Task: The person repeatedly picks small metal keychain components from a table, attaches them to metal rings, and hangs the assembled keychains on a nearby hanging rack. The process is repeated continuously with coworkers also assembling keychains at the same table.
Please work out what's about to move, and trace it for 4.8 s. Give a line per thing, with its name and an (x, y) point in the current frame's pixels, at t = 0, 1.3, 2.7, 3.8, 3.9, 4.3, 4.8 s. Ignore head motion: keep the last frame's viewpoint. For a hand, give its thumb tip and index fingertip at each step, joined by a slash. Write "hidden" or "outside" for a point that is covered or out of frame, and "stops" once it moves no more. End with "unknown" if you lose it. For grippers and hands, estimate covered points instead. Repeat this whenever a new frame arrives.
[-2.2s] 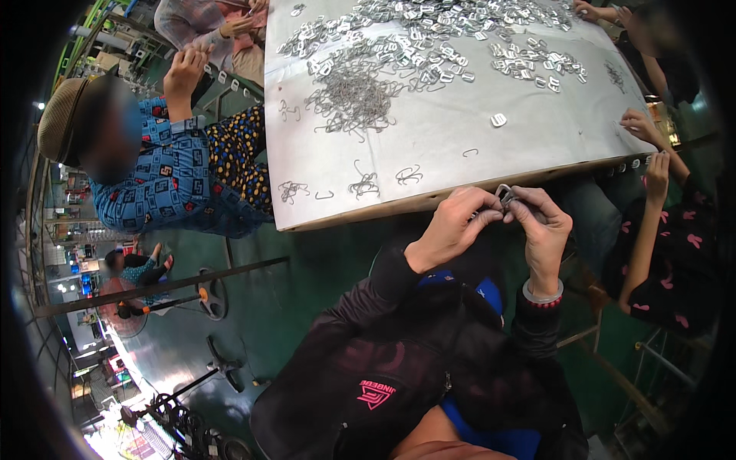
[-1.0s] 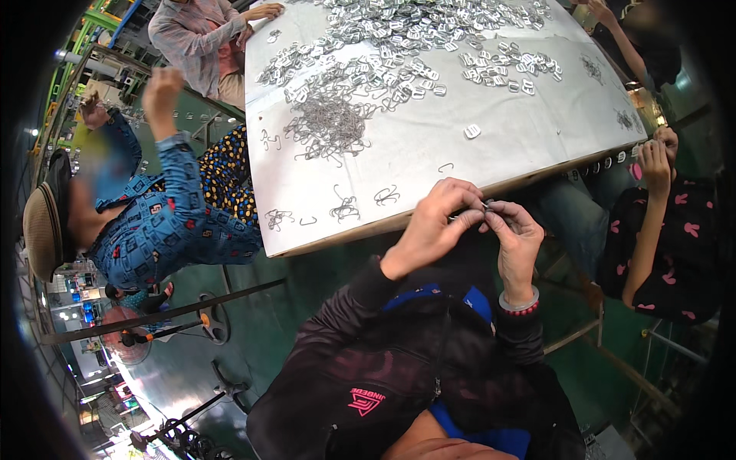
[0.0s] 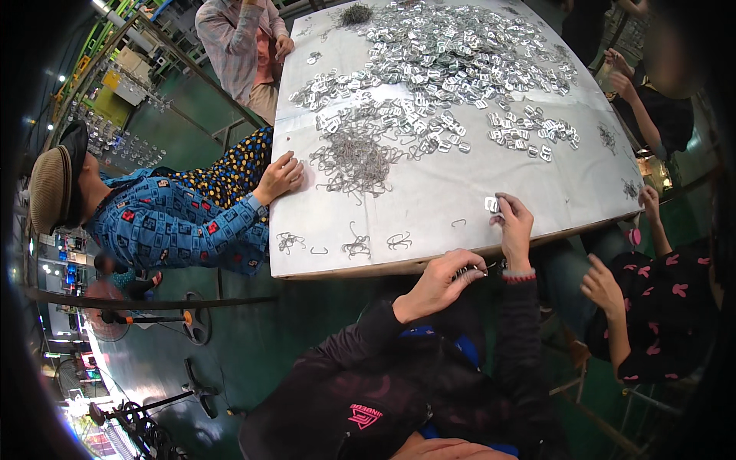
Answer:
long chain of silver buckles and wire hooks: (471, 270) (466, 262) (467, 272) (479, 259) (480, 258) (463, 248) (467, 271)
silver slotted metal buckle: (492, 205) (476, 257) hidden hidden hidden hidden hidden
left hand: (478, 272)/(480, 267) (406, 158)/(406, 158) (467, 279)/(468, 271) (475, 271)/(477, 264) (476, 268)/(476, 261) (415, 182)/(420, 172) (411, 165)/(408, 163)
right hand: (499, 201)/(497, 194) (487, 267)/(487, 257) (490, 178)/(484, 176) (488, 258)/(490, 247) (487, 258)/(489, 247) (465, 264)/(469, 247) (469, 279)/(470, 268)

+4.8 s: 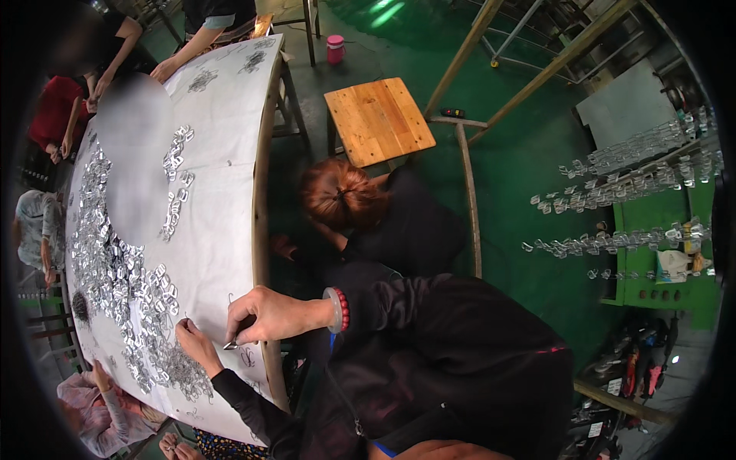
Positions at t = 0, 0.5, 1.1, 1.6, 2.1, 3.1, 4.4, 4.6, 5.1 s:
long chain of silver buckles and wire hooks: (233, 340) (266, 345) (250, 341) (231, 312) (515, 402) (641, 306) hidden hidden hidden
left hand: (186, 322)/(186, 322) (187, 318)/(186, 318) (234, 332)/(226, 332) (203, 289)/(190, 285) (254, 256)/(255, 250) (263, 234)/(266, 223) (286, 246)/(284, 238) (280, 298)/(278, 298) (213, 372)/(212, 371)
right hand: (241, 340)/(232, 337) (261, 336)/(251, 335) (243, 323)/(233, 320) (222, 286)/(209, 279) unknown

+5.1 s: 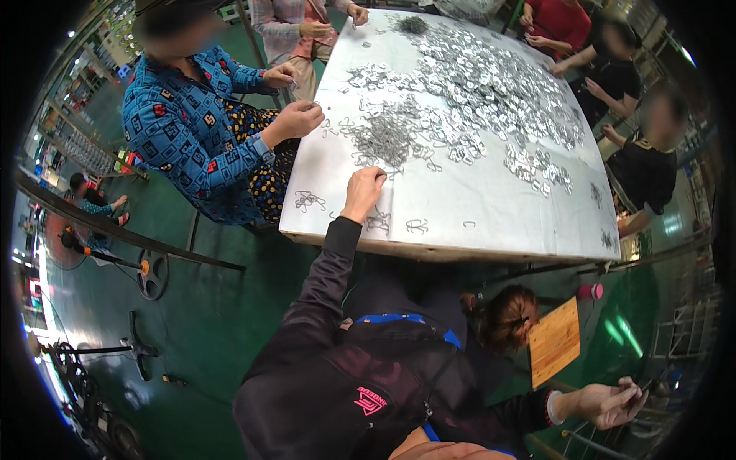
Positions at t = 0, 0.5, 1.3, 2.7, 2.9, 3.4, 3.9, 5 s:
short chain of silver buckles and wire hooks: hidden hidden hidden (459, 210) (449, 216) (455, 228) (466, 220) (474, 254)
left hand: (385, 177)/(383, 175) (389, 159)/(383, 159) (425, 185)/(424, 180) (459, 206)/(456, 202) (453, 211)/(453, 205) (456, 224)/(456, 218) (458, 227)/(458, 219) (467, 258)/(468, 253)
right hand: (634, 392)/(643, 390) (563, 242)/(565, 228) (475, 171)/(478, 163) (501, 144)/(504, 136) (482, 148)/(486, 138) (484, 172)/(483, 165) (480, 209)/(478, 195) (482, 256)/(484, 246)

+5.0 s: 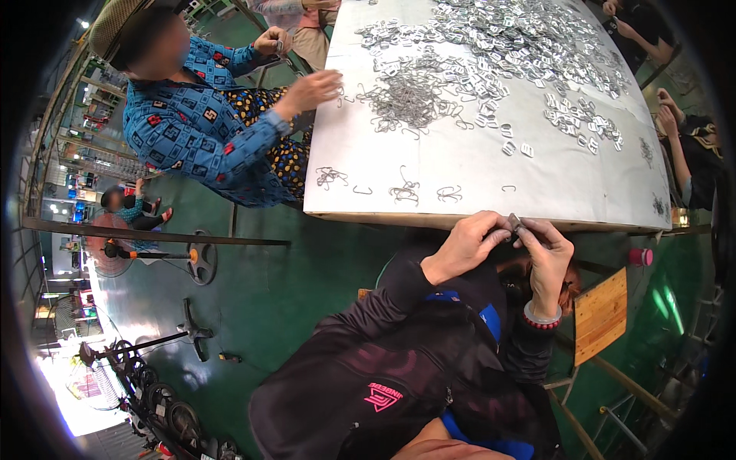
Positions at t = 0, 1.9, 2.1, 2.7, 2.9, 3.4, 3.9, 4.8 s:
short chain of silver buckles and wire hooks: (512, 229) (515, 250) (519, 240) (499, 247) (502, 237) (529, 237) (517, 233) (531, 244)
silver slotted metal buckle: (527, 149) (527, 149) (527, 149) (528, 162) (521, 194) (536, 227) hidden hidden
left hand: (504, 233)/(505, 227) (510, 249)/(517, 241) (508, 242)/(514, 235) (494, 240)/(497, 238) (501, 234)/(503, 232) (520, 244)/(523, 238) (459, 123)/(458, 121) (524, 246)/(530, 239)
right hand: (521, 231)/(523, 219) (518, 249)/(521, 241) (528, 237)/(526, 228) (527, 164)/(526, 155) (522, 205)/(522, 199) (540, 234)/(543, 223) (527, 237)/(527, 228) (532, 247)/(536, 239)

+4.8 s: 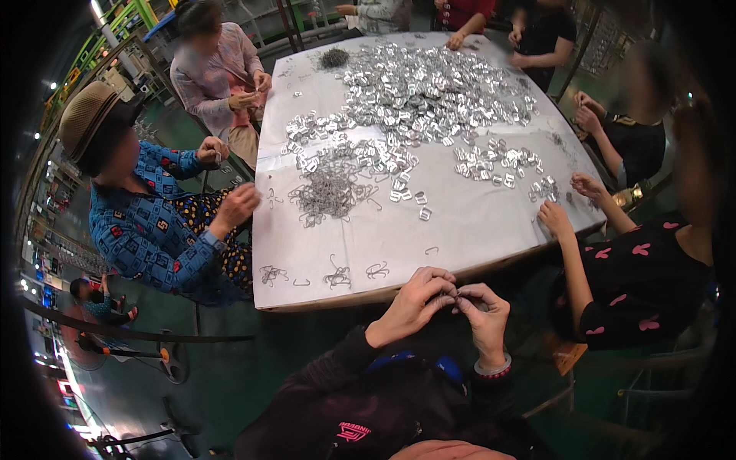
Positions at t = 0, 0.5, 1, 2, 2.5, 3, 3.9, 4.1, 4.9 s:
short chain of silver buckles and wire hooks: (455, 296) (438, 298) (444, 284) (459, 291) (459, 290) (455, 289) (436, 287) (448, 280) (448, 276)
silver slotted metal buckle: (424, 214) (425, 213) (451, 273) hidden hidden hidden hidden hidden hidden
silver slotted metal buckle: (421, 198) (421, 198) (421, 198) (421, 198) (421, 198) (421, 198) (440, 262) (451, 272) hidden
left hand: (449, 299)/(452, 291) (433, 299)/(436, 295) (443, 292)/(441, 287) (380, 208)/(378, 205) (458, 292)/(458, 286) (455, 291)/(456, 285) (437, 284)/(439, 277) (445, 286)/(447, 280) (388, 214)/(387, 210)
right hand: (458, 297)/(459, 290) (428, 215)/(432, 205) (461, 275)/(458, 266) (470, 289)/(470, 281) (468, 292)/(470, 284) (470, 283)/(467, 277) (448, 265)/(448, 254) (459, 275)/(461, 264) (462, 280)/(467, 271)

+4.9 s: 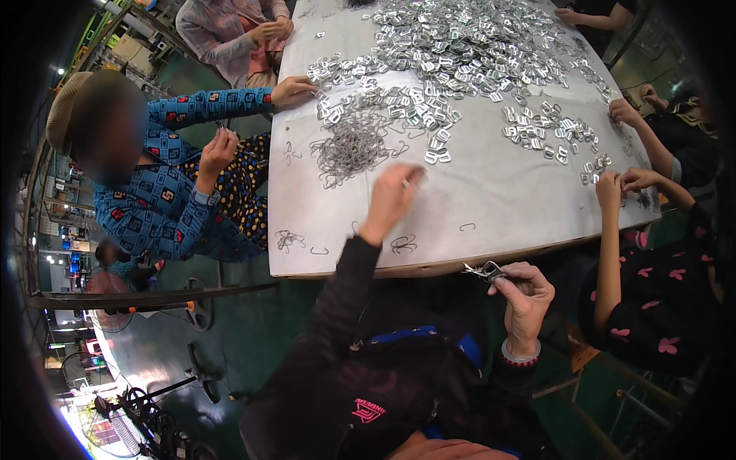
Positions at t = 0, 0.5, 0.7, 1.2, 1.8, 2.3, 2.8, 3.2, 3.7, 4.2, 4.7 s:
short chain of silver buckles and wire hooks: (483, 271) (481, 289) (476, 296) (465, 292) (472, 284) (451, 282) (453, 290) (473, 282) (473, 286) (472, 288) (474, 294)
silver slotted metal buckle: (444, 156) (444, 156) (444, 156) (444, 156) (444, 156) (457, 188) (470, 223) (479, 270) (486, 281) (484, 281) hidden
left hand: (421, 179)/(420, 174) (400, 169)/(394, 167) (403, 173)/(402, 171) (477, 298)/(477, 289) (473, 288)/(477, 279) (452, 286)/(455, 280) (458, 287)/(461, 278) (471, 290)/(472, 280) (407, 179)/(407, 170) (452, 234)/(454, 225) (478, 300)/(480, 291)
right hand: (498, 279)/(506, 270) (497, 294)/(503, 286) (489, 298)/(494, 290) (487, 295)/(492, 288) (503, 188)/(494, 185) (449, 150)/(453, 152) (477, 227)/(478, 215) (489, 280)/(494, 271) (492, 291)/(500, 287) (490, 290)/(495, 279) (484, 298)/(489, 289)

